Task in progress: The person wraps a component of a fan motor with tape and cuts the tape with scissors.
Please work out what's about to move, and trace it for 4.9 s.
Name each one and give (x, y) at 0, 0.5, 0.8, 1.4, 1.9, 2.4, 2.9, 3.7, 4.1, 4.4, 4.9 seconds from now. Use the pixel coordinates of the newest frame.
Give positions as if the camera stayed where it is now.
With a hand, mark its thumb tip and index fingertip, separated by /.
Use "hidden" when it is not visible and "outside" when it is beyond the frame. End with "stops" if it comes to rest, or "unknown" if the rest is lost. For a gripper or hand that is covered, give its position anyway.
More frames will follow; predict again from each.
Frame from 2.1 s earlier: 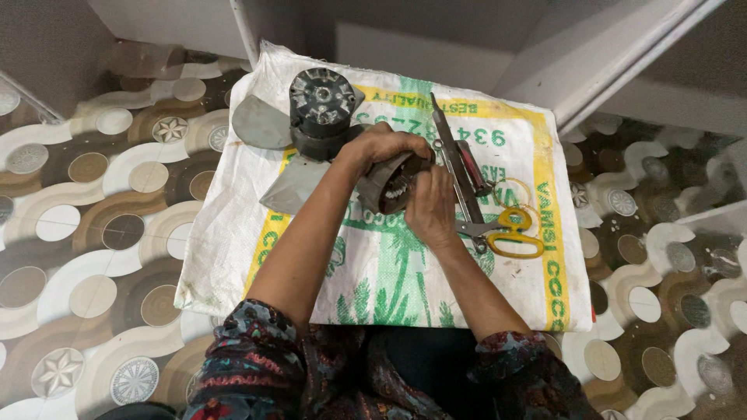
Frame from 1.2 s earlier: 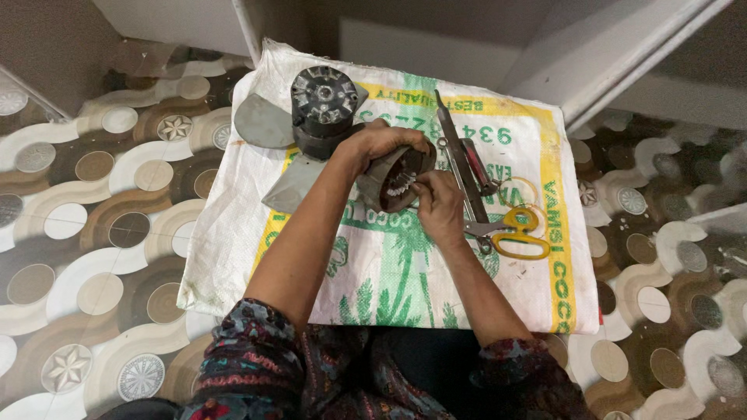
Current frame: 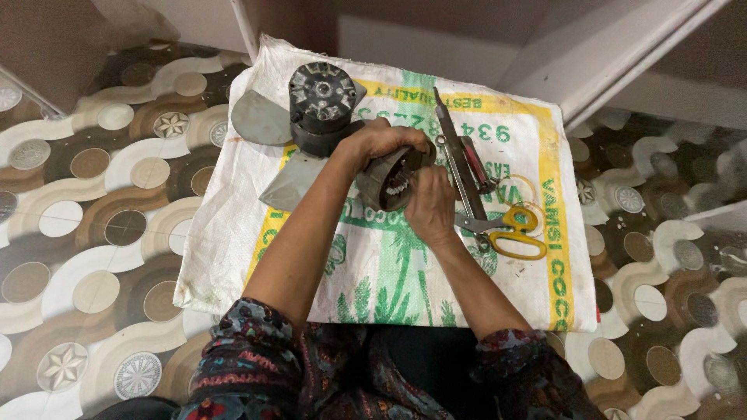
round metal motor stator: (392, 178) (390, 179) (392, 179) (387, 184) (389, 190) (390, 190) (391, 179) (393, 165) (374, 147) stops
small white piece of tape: hidden hidden hidden hidden hidden hidden hidden (416, 155) (409, 159) (404, 164) (402, 155)
left hand: (424, 148)/(409, 154) (429, 153)/(412, 153) (431, 151)/(410, 153) (429, 158)/(402, 133) (426, 132)/(403, 133) (432, 132)/(415, 133) (412, 122)/(397, 125) (384, 145)/(387, 107) (407, 164)/(404, 155) (401, 156)/(403, 160) (397, 149)/(396, 152)
right hand: (418, 182)/(418, 181) (408, 180)/(414, 180) (414, 188)/(416, 190) (414, 185)/(414, 189) (398, 173)/(403, 171) (406, 176)/(408, 178) (410, 164)/(410, 163) (423, 153)/(416, 154) (411, 162)/(408, 161) (412, 157)/(406, 165) (408, 160)/(407, 153)

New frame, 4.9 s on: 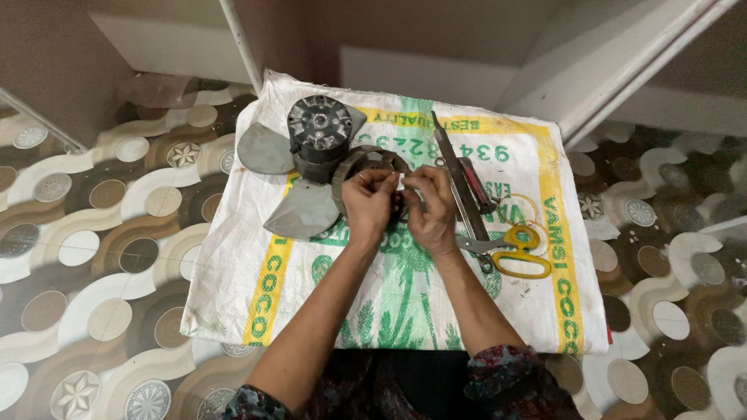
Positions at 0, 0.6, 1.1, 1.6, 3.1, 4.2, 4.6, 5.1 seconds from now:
yellow-handled scissors: (501, 247) (501, 247) (501, 247) (501, 247) (501, 247) (495, 245) (467, 225) (449, 223)
small white piece of tape: (400, 181) (407, 187) (399, 189) (402, 188) (410, 189) (400, 181) (394, 172) (391, 162)
left hand: (395, 174)/(395, 177) (400, 185)/(400, 184) (399, 197)/(399, 186) (402, 204)/(404, 191) (403, 187)/(406, 189) (394, 176)/(396, 178) (389, 170)/(392, 173) (387, 161)/(388, 165)
right hand: (405, 186)/(405, 179) (416, 179)/(414, 184) (410, 184)/(407, 182) (412, 180)/(414, 183) (414, 184)/(411, 191) (431, 224)/(427, 212) (407, 185)/(407, 179) (437, 231)/(444, 211)

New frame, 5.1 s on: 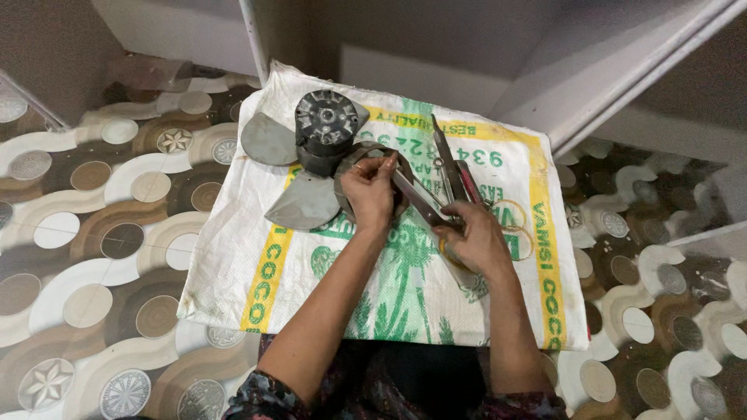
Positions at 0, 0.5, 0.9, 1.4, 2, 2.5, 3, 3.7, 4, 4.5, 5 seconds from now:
yellow-handled scissors: (448, 224) (415, 241) (407, 257) (437, 232) (443, 234) (449, 237) (449, 237) (454, 238) (453, 237) (489, 234) (489, 234)
small white piece of tape: (396, 161) (390, 133) (392, 131) (394, 160) (395, 167) (406, 166) (406, 170) (416, 173) (414, 180) (414, 179) (417, 186)
left hand: (392, 159)/(392, 164) (388, 132)/(386, 139) (388, 132)/(389, 136) (389, 157)/(392, 157) (394, 165)/(397, 160) (402, 167)/(405, 163) (402, 167)/(405, 162) (411, 167)/(412, 165) (409, 177)/(413, 176) (408, 179)/(410, 177) (413, 182)/(415, 177)
right hand: (436, 231)/(444, 212) (415, 241)/(407, 229) (426, 280)/(401, 238) (436, 263)/(442, 225) (438, 267)/(446, 223) (439, 266)/(448, 229) (442, 269)/(448, 230) (442, 260)/(451, 228) (446, 259)/(461, 234) (440, 199)/(438, 189) (418, 186)/(417, 185)

